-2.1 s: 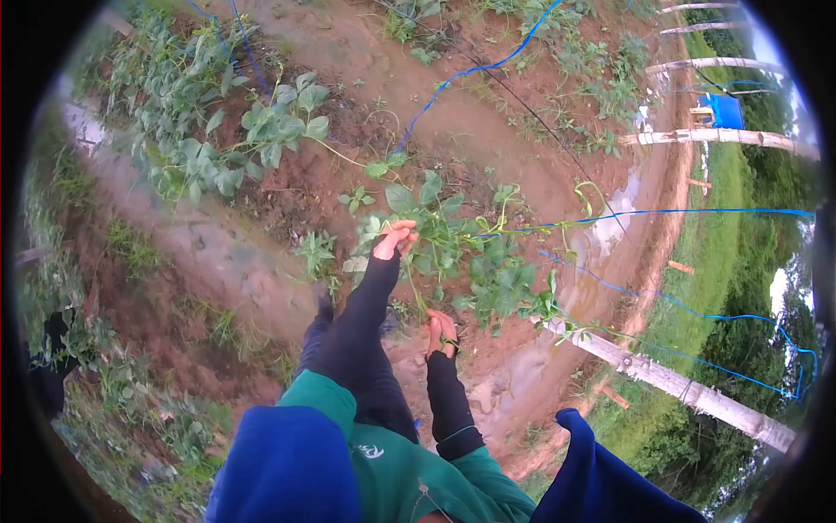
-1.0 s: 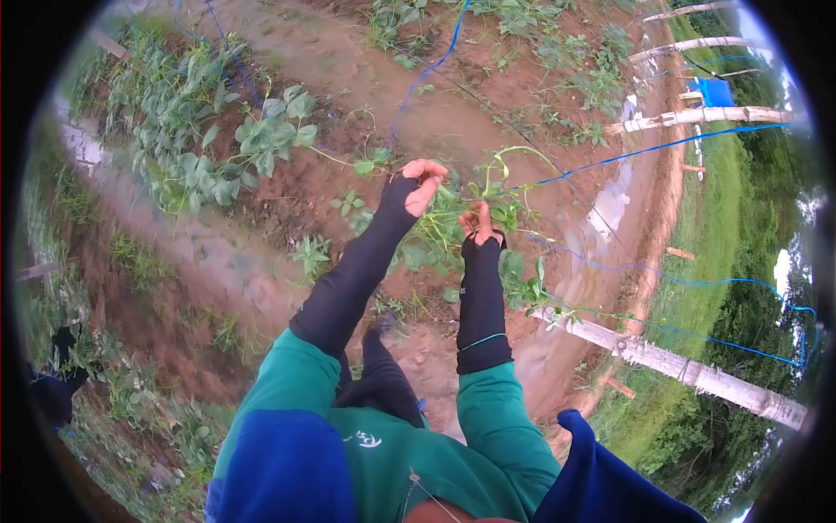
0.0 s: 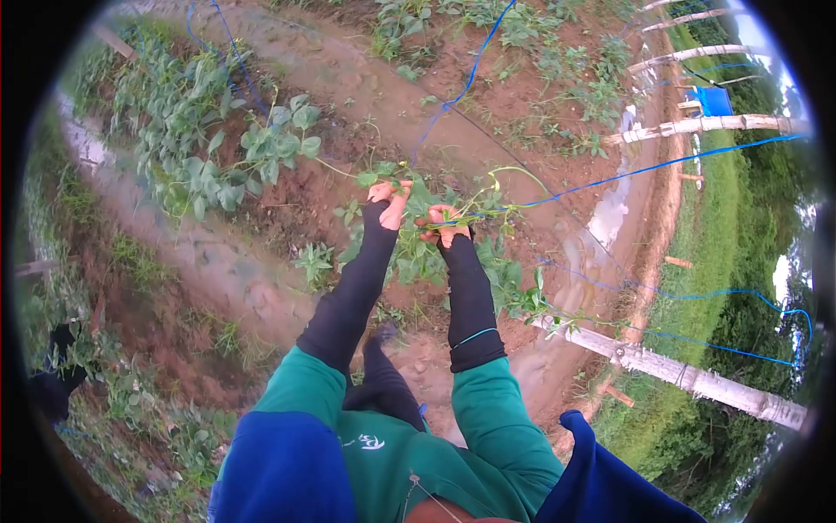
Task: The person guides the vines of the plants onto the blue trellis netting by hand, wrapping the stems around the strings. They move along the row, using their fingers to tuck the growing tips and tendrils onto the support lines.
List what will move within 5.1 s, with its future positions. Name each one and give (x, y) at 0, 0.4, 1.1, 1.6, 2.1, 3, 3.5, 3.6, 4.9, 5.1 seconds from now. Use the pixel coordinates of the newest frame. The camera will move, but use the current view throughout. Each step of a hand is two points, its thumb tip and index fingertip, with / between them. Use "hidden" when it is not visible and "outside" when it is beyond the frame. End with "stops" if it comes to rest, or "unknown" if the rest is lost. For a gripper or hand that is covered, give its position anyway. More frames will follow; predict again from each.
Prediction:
bean vine with long curled tip: (281, 140) (281, 140) (281, 140) (281, 140) (281, 140) (281, 140) (274, 139) (274, 139) (204, 171) (175, 168)
blue trellis string: (460, 97) (458, 103) (472, 104) (492, 139) (523, 189) (568, 169) (583, 216) (583, 216) hidden hidden
blue trellis string: (627, 174) (626, 173) (627, 175) (627, 179) (628, 178) (636, 186) (651, 233) (651, 233) hidden hidden
left hand: (405, 192)/(406, 185) (401, 192)/(405, 188) (417, 195)/(419, 202) (433, 278)/(435, 269) (495, 339)/(514, 329) (469, 269)/(493, 264) (356, 174)/(357, 171) (353, 178)/(355, 176) (245, 252)/(253, 236) (225, 232)/(235, 215)
right hand: (433, 210)/(432, 208) (433, 213)/(435, 209) (429, 220)/(428, 207) (436, 260)/(445, 239) (451, 251)/(453, 239) (467, 253)/(470, 240) (412, 324)/(414, 315) (409, 329)/(410, 321) (265, 224)/(273, 217) (224, 208)/(226, 194)

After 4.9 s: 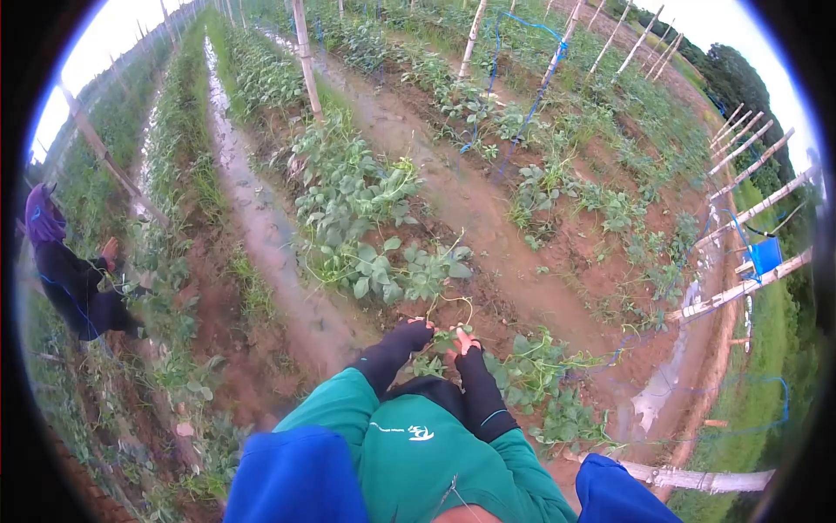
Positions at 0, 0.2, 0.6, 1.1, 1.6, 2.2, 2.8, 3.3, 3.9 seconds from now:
bean vine with long curled tip: (425, 272) (411, 261) (403, 242) (425, 231) (443, 231) (425, 208) (421, 217) (423, 213) (423, 222)
blue trellis string: (533, 111) (533, 111) (533, 111) (533, 111) (546, 111) (553, 117) (561, 126) (564, 116) (558, 132)
left hand: (424, 341)/(434, 333) (413, 320)/(425, 312) (400, 291)/(414, 279) (446, 188)/(454, 184) (519, 156)/(521, 159) (482, 139)/(493, 138) (485, 130)/(495, 123) (499, 119)/(507, 117) (504, 118)/(511, 115)
right hand: (458, 329)/(458, 326) (445, 307)/(446, 297) (438, 275)/(440, 269) (503, 200)/(512, 196) (510, 175)/(512, 169) (495, 175)/(510, 167) (525, 169)/(524, 168) (510, 150)/(520, 150) (510, 141)/(508, 142)

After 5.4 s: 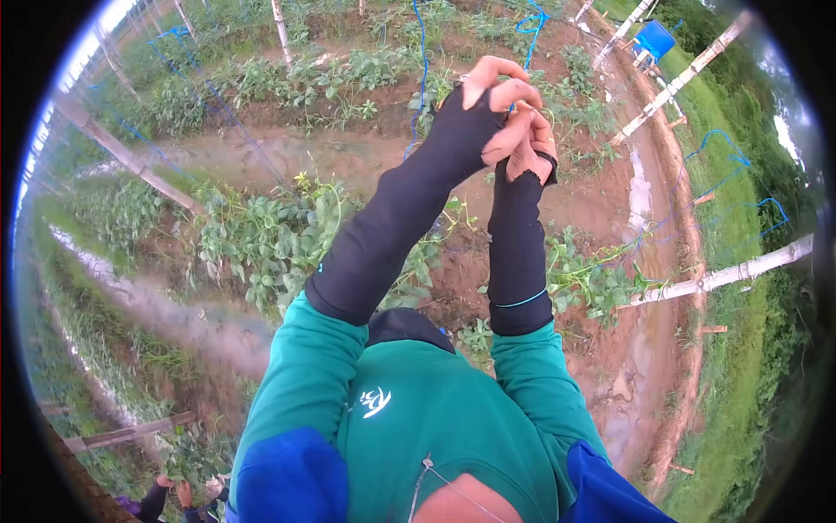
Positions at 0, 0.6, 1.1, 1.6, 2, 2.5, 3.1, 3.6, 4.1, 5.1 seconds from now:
bean vine with long curled tip: (421, 261) (413, 276) (405, 259) (405, 259) (399, 259) (412, 259) (411, 257) (434, 265) (437, 259) (409, 250)
large bushy bean vine: (274, 238) (274, 238) (274, 238) (274, 238) (274, 238) (274, 238) (274, 238) (312, 235) (302, 233) (294, 226)
blue trellis string: (533, 46) (540, 31) (520, 186) stops
left hand: (522, 113)/(526, 104) (524, 102)/(536, 91) (336, 306)/(334, 297) (358, 321)/(361, 318) (243, 337)/(241, 333) (367, 336)/(366, 336) (387, 331)/(390, 329) (351, 266)/(353, 264) (318, 289)/(319, 282) (378, 312)/(376, 309)
right hand: (518, 115)/(524, 104) (517, 121)/(534, 101) (438, 301)/(438, 287) (389, 308)/(386, 302) (371, 295)/(370, 286) (412, 308)/(409, 297) (416, 328)/(413, 331) (458, 339)/(454, 338) (474, 327)/(471, 328) (393, 330)/(390, 323)

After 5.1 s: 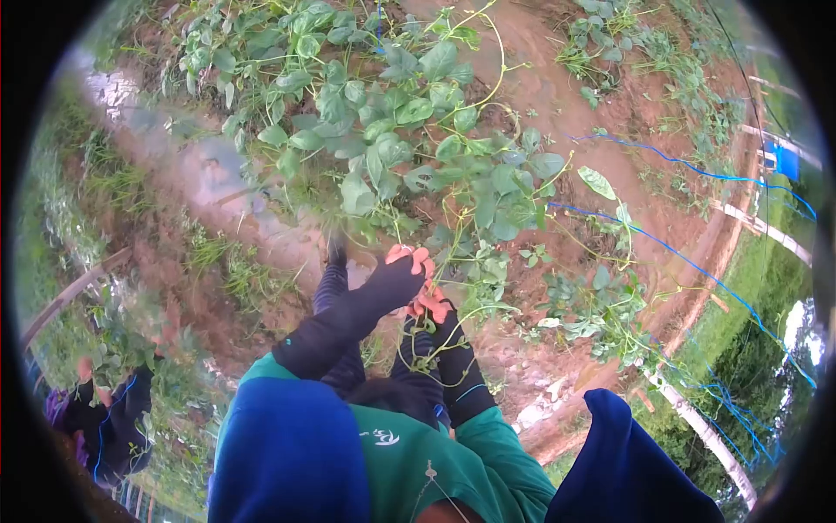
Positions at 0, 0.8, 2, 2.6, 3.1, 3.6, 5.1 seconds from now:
bean vine with long curled tip: (507, 196) (488, 202) (479, 200) (476, 203) (497, 209) (471, 179) (471, 179)
large bushy bean vine: (366, 111) (329, 89) (301, 91) (304, 92) (296, 84) (283, 94) (284, 88)
left hand: (422, 277)/(422, 272) (343, 145)/(344, 144) (345, 158)/(349, 157) (326, 158)/(326, 155) (327, 153)/(321, 138) (332, 163)/(335, 156) (282, 165)/(285, 161)
right hand: (424, 296)/(421, 277) (407, 239)/(407, 230) (389, 251)/(387, 243) (379, 246)/(380, 240) (438, 304)/(439, 294) (396, 205)/(392, 186) (369, 165)/(372, 158)

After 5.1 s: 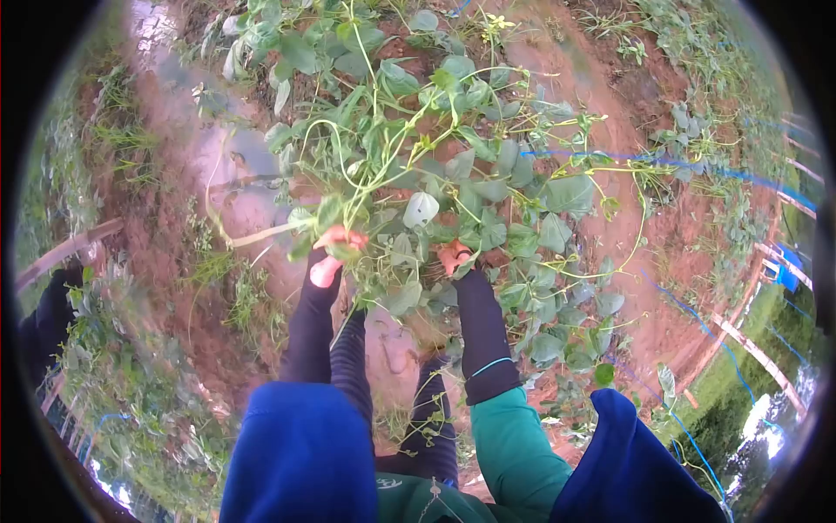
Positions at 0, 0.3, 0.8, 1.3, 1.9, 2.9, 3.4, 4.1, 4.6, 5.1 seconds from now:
large bushy bean vine: (411, 170) (429, 222) (427, 278) (448, 241) (438, 213) (422, 213) (422, 219) (421, 222) (415, 238) (413, 227)
left hand: (355, 247)/(358, 240) (392, 316)/(399, 311) (387, 348)/(396, 336) (394, 357)/(404, 328) (396, 295)/(393, 277) (427, 313)/(415, 302) (412, 318)/(406, 315) (371, 305)/(370, 289) (403, 332)/(401, 319) (413, 327)/(412, 311)
right hand: (439, 249)/(442, 239) (426, 283)/(424, 254) (666, 257)/(590, 199) (408, 358)/(410, 348) (457, 333)/(464, 322) (430, 298)/(434, 298) (438, 311)/(440, 308) (458, 321)/(454, 317) (431, 324)/(426, 316) (422, 306)/(418, 302)

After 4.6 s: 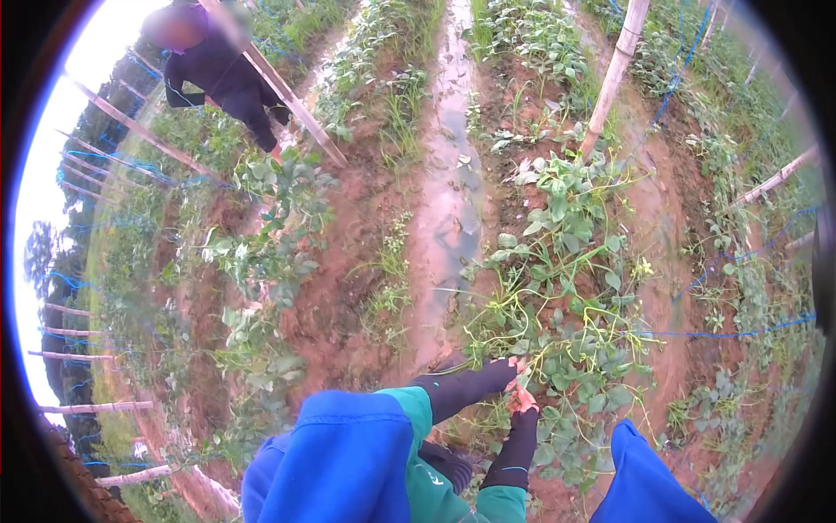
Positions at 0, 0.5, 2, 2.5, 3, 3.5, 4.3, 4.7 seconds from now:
large bushy bean vine: (555, 340) (554, 337) (547, 323) (549, 330) (553, 331) (555, 340) stops
left hand: (516, 378)/(520, 371) (513, 385)/(517, 379) (482, 377)/(491, 370) (471, 364)/(482, 356) (471, 362)/(482, 355) (477, 367)/(484, 364) (475, 377)/(490, 368) (476, 379)/(493, 369)
right hand: (523, 390)/(520, 387) (526, 378)/(522, 377) (517, 380)/(527, 372) (509, 404)/(512, 401) (507, 406)/(510, 403) (508, 425)/(509, 422) (512, 438)/(515, 433) (514, 440)/(515, 437)

